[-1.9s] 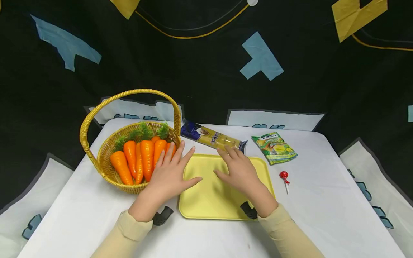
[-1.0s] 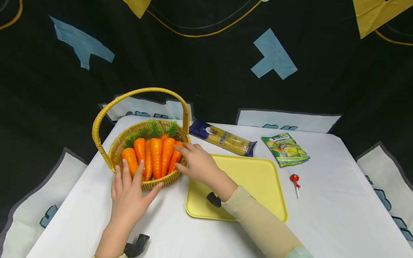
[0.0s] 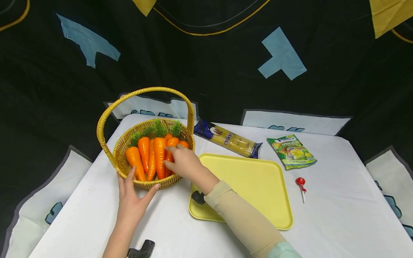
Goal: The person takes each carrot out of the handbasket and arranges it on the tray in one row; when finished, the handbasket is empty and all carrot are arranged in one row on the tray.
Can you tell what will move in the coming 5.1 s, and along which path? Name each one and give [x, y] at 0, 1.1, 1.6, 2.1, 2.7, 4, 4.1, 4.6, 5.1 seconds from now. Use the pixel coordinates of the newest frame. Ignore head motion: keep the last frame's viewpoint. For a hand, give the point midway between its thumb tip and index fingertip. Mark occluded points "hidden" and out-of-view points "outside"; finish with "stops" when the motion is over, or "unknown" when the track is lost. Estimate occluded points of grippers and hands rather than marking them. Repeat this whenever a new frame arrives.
orange toy carrot: [160, 156] [150, 153] [168, 147] [202, 170] [201, 181] [196, 187] stops
right hand: [160, 155] [144, 159] [160, 151] [193, 170] [191, 181] [175, 148] [170, 147] [159, 149] [154, 150]

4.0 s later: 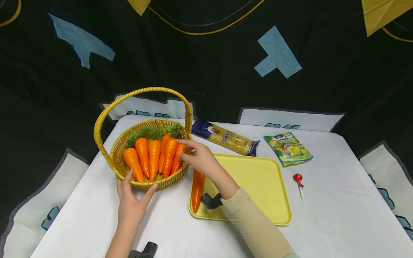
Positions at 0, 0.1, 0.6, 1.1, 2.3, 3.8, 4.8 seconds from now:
orange toy carrot: [170, 156] [170, 156] [166, 158] [162, 155] [163, 151] [214, 185] [211, 187]
right hand: [173, 148] [168, 147] [157, 150] [152, 151] [152, 144] [204, 178] [204, 180]

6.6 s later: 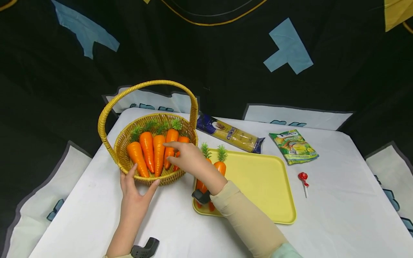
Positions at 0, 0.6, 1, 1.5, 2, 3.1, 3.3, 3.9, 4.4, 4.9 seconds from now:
light orange toy carrot: [159, 154] [159, 154] [159, 154] [158, 154] [157, 154] [159, 149] [161, 147] [172, 144] [205, 158] [232, 178]
right hand: [160, 151] [156, 152] [154, 148] [150, 147] [149, 149] [149, 147] [151, 146] [162, 145] [196, 159] [223, 177]

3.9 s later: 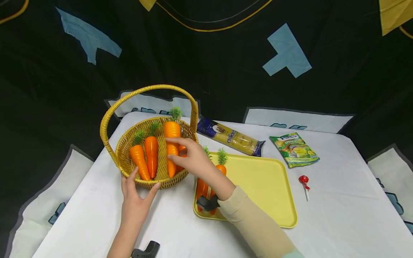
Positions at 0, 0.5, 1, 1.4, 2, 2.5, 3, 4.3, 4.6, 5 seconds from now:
light orange toy carrot: [172, 147] [205, 161] [233, 180] [232, 189] [231, 190] [232, 190] [240, 191] stops
right hand: [163, 148] [196, 162] [223, 180] [222, 187] [221, 189] [223, 186] [207, 174] [150, 157] [147, 159] [143, 160]

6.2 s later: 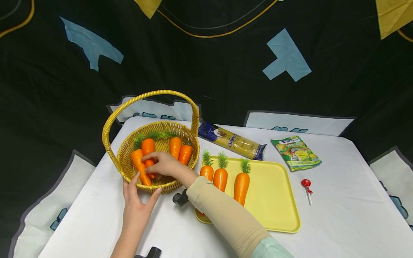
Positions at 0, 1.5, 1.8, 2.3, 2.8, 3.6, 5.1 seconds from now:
orange toy carrot: [149, 157] [199, 157] [221, 167] [249, 185] [256, 193] [247, 192] [243, 193]
right hand: [140, 165] [189, 169] [210, 177] [237, 191] [244, 198] [233, 200] [207, 166]

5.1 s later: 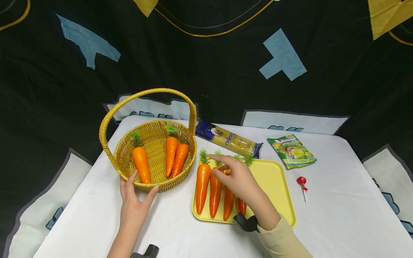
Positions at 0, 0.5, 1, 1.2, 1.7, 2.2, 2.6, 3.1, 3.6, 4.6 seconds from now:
orange toy carrot: [141, 163] [141, 163] [141, 163] [141, 163] [141, 164] [138, 164] [138, 163] [146, 155] [168, 150] [245, 181]
right hand: [204, 164] [160, 158] [143, 162] [141, 163] [135, 167] [132, 171] [129, 174] [135, 165] [158, 164] [233, 189]

